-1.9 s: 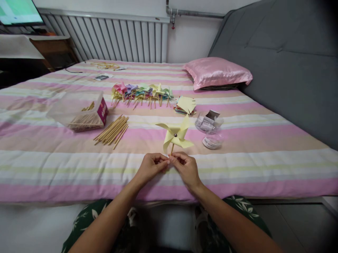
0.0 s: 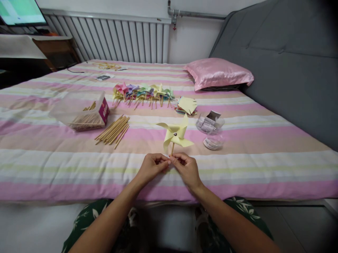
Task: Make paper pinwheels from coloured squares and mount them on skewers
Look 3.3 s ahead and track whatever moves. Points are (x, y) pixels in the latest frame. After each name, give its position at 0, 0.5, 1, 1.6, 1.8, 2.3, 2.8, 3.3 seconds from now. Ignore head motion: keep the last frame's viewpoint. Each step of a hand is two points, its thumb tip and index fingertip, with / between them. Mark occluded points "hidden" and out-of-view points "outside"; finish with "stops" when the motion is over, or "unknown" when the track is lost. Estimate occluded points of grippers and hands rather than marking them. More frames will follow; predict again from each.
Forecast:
pale yellow paper pinwheel on a skewer: (175, 136) (175, 136) (174, 136) (174, 135) (175, 136) (179, 134) (137, 116) (127, 115)
left hand: (173, 162)/(172, 164) (173, 162)/(171, 164) (172, 162)/(171, 164) (173, 162)/(171, 164) (173, 162)/(172, 164) (171, 158)/(171, 161) (138, 139)/(138, 142) (129, 138)/(129, 140)
right hand: (171, 158)/(170, 157) (171, 158)/(169, 157) (171, 158)/(170, 156) (171, 158)/(169, 157) (171, 158)/(170, 157) (171, 155)/(169, 154) (161, 135)/(160, 136) (153, 125)/(152, 127)

